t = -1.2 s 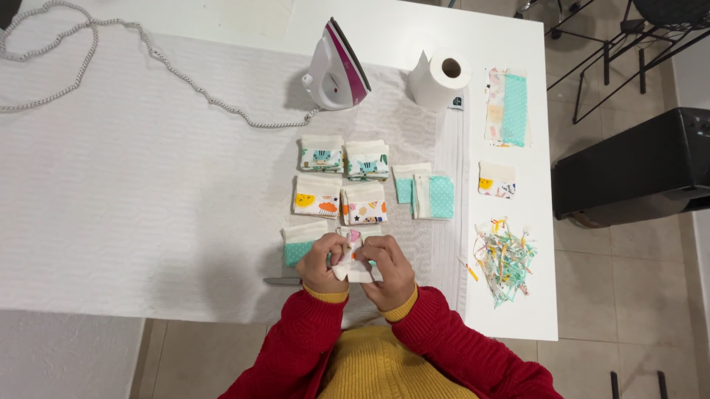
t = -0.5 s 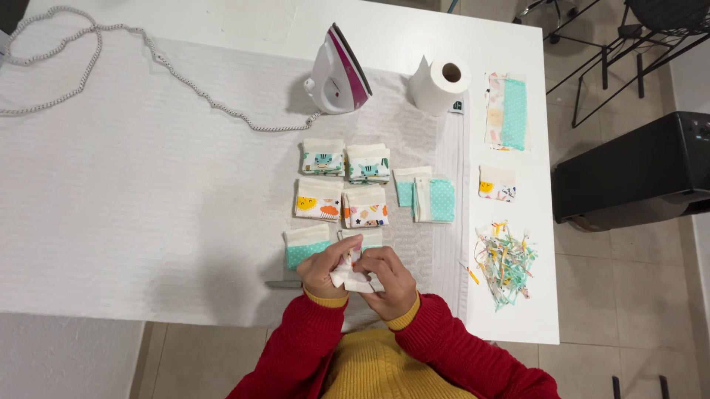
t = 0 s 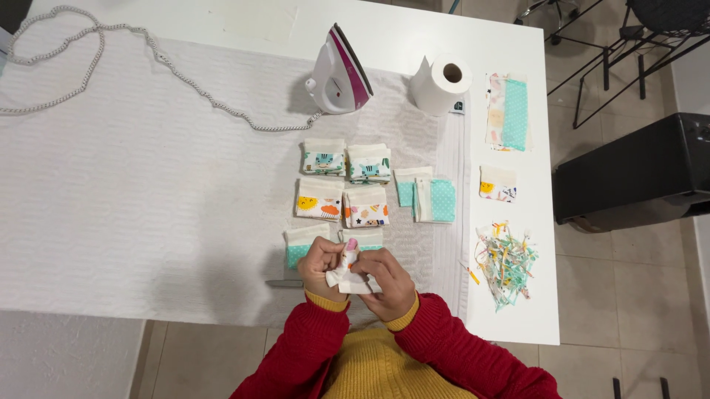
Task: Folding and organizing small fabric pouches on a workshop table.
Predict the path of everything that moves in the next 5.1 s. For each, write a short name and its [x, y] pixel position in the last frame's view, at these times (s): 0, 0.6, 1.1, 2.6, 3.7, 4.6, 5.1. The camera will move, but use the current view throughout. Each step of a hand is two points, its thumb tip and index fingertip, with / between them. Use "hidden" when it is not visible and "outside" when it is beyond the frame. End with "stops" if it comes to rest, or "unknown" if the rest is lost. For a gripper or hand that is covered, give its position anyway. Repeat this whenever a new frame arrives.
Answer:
white pouch with colorful print: [353, 273] [354, 277] [365, 255] [319, 196] [326, 193] stops
teal polka-dot pouch: [436, 201] [436, 201] [436, 201] [397, 184] [434, 189] [494, 276] [490, 252]
left hand: [353, 246]/[346, 246] [359, 250]/[350, 243] [340, 249]/[354, 238] [317, 202]/[298, 176] [418, 379]/[409, 336] [485, 268]/[485, 264] [487, 273]/[487, 262]
right hand: [351, 279]/[356, 263] [366, 251]/[363, 243] [384, 231]/[388, 240] [387, 193]/[396, 186] [446, 202]/[445, 195] [504, 253]/[499, 246] [495, 274]/[512, 269]

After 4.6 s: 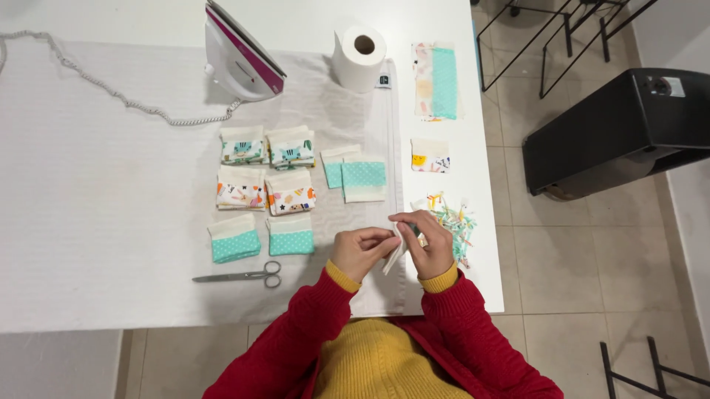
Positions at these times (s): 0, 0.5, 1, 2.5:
teal polka-dot pouch: [396, 249] [398, 226] [379, 236] [404, 249]
left hand: [393, 242]/[396, 238] [400, 248]/[401, 237] [375, 238]/[371, 227] [394, 262]/[398, 251]
right hand: [400, 224]/[395, 218] [403, 247]/[419, 241] [390, 252]/[388, 242] [408, 237]/[410, 225]

